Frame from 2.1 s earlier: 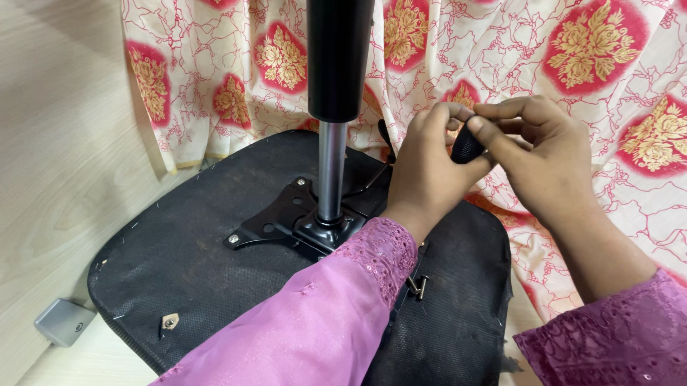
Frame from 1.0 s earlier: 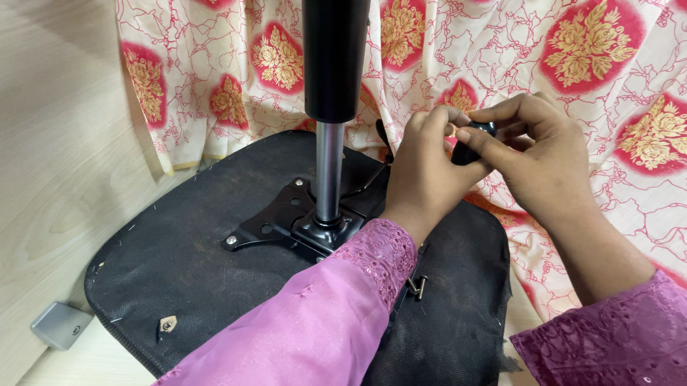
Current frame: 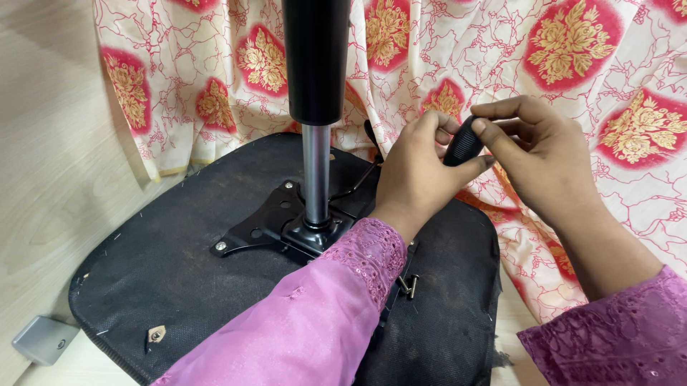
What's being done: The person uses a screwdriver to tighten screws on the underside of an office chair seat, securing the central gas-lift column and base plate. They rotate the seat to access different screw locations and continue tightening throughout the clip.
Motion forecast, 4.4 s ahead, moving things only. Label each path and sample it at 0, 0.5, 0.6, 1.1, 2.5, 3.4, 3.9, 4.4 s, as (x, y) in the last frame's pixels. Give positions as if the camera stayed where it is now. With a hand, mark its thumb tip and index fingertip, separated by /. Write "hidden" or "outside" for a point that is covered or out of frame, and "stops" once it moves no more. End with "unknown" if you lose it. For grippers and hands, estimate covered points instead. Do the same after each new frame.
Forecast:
right hand: (481, 130)/(481, 117) (480, 126)/(470, 114) (474, 130)/(471, 116) (477, 131)/(473, 118) (473, 138)/(471, 117) (466, 137)/(470, 120) (474, 135)/(468, 119) (484, 132)/(473, 117)

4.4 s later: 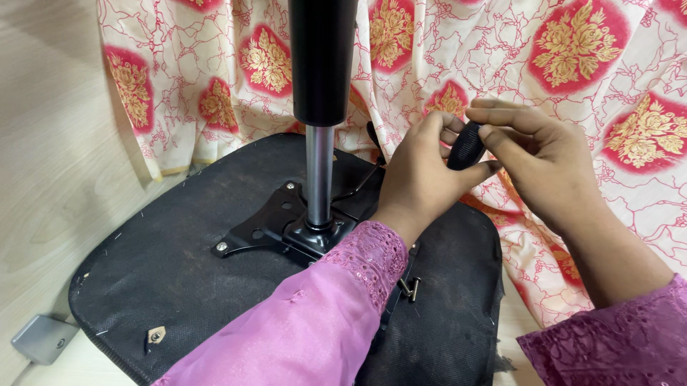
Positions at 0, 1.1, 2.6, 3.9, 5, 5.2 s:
left hand: (496, 165)/(458, 128) (482, 153)/(452, 119) (483, 150)/(475, 127) (484, 161)/(466, 125) (484, 156)/(452, 122) (484, 158)/(456, 124)
right hand: (487, 134)/(475, 119) (474, 134)/(462, 114) (485, 131)/(478, 116) (479, 135)/(486, 119) (475, 140)/(480, 124) (473, 138)/(483, 121)

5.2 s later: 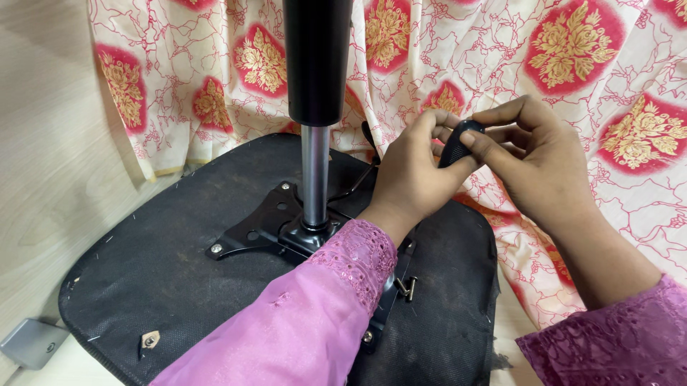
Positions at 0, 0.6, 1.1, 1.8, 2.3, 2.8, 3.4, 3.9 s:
left hand: (483, 160)/(455, 125) (484, 166)/(465, 124) (477, 155)/(455, 116) (472, 157)/(450, 123) (473, 154)/(449, 128) (470, 158)/(448, 104) (466, 149)/(450, 106) (467, 149)/(454, 114)
right hand: (472, 139)/(483, 122) (477, 135)/(477, 119) (466, 142)/(471, 121) (459, 142)/(469, 123) (460, 138)/(465, 120) (457, 137)/(479, 123) (463, 142)/(476, 118) (467, 138)/(480, 121)

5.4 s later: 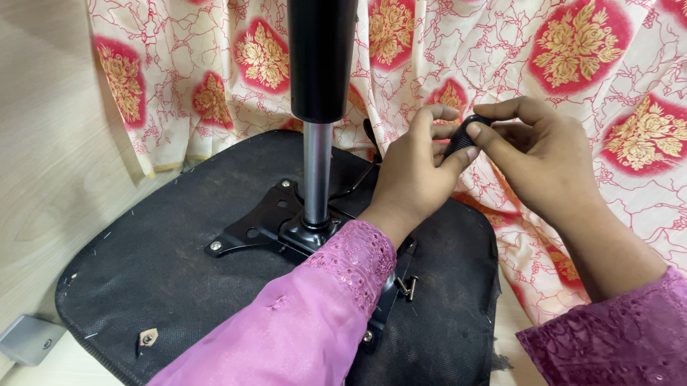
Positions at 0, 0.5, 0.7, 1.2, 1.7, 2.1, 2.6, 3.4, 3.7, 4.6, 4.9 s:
black-handled screwdriver: (460, 140) (453, 147) (457, 145) (462, 155) (464, 146) (452, 148) (445, 145) (451, 145) (452, 146) (457, 146) (459, 151)
left hand: (478, 152)/(453, 114) (486, 156)/(454, 123) (482, 154)/(451, 119) (490, 165)/(453, 131) (485, 161)/(456, 121) (480, 157)/(448, 123) (478, 150)/(441, 119) (478, 150)/(451, 117) (480, 152)/(447, 112) (480, 154)/(460, 117) (483, 155)/(474, 117)
right hand: (477, 134)/(484, 117) (469, 138)/(470, 122) (472, 138)/(474, 121) (465, 145)/(478, 129) (483, 132)/(470, 115) (460, 139)/(468, 123) (466, 135)/(458, 118) (469, 134)/(466, 120) (467, 136)/(473, 126) (473, 130)/(477, 123) (469, 129)/(485, 124)

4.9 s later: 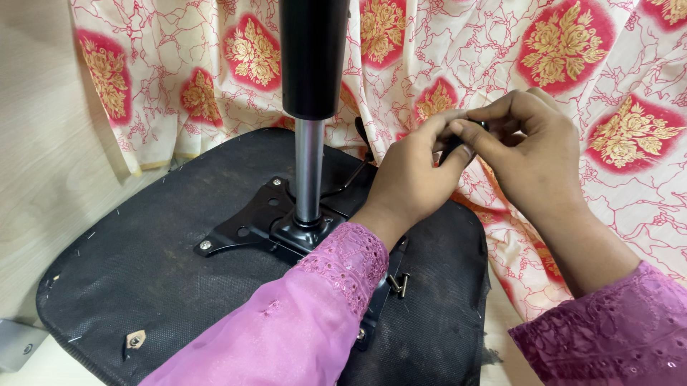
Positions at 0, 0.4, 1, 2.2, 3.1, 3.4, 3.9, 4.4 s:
left hand: (474, 151)/(466, 113) (470, 148)/(449, 111) (474, 153)/(448, 115) (475, 159)/(453, 124) (476, 156)/(451, 111) (479, 164)/(448, 102) (474, 159)/(445, 110) (472, 160)/(442, 108)
right hand: (461, 125)/(477, 120) (465, 124)/(468, 115) (450, 132)/(472, 125) (458, 138)/(489, 131) (467, 128)/(463, 113) (472, 133)/(466, 112) (463, 132)/(456, 112) (454, 129)/(445, 111)

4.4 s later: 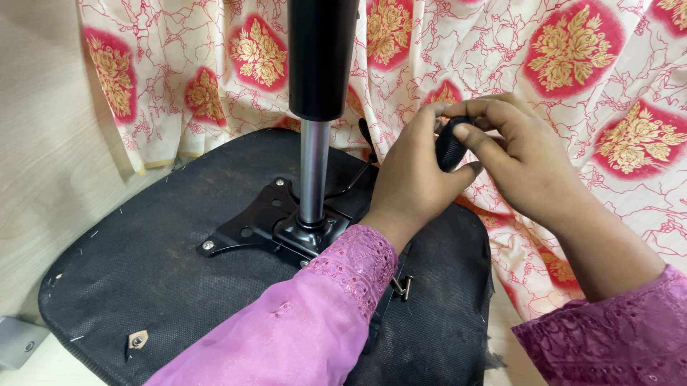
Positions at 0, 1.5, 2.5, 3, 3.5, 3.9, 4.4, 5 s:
black-handled screwdriver: (451, 147) (471, 160) (477, 142) (480, 155) (479, 155) (489, 179) (506, 200) (463, 300)
metal screw: (407, 287) (407, 287) hidden hidden (419, 269) (470, 258) hidden hidden
left hand: (478, 164)/(449, 112) (494, 176)/(470, 134) (488, 151)/(473, 114) (495, 169)/(486, 129) (495, 168)/(484, 128) (503, 202)/(493, 161) (517, 221)/(512, 175) (465, 221)/(462, 197)
right hand: (461, 132)/(452, 114) (478, 147)/(503, 134) (402, 302)/(400, 271) (416, 278)/(414, 257) (423, 281)/(425, 259) (467, 235)/(465, 217) (479, 210)/(474, 209) (454, 237)/(451, 273)

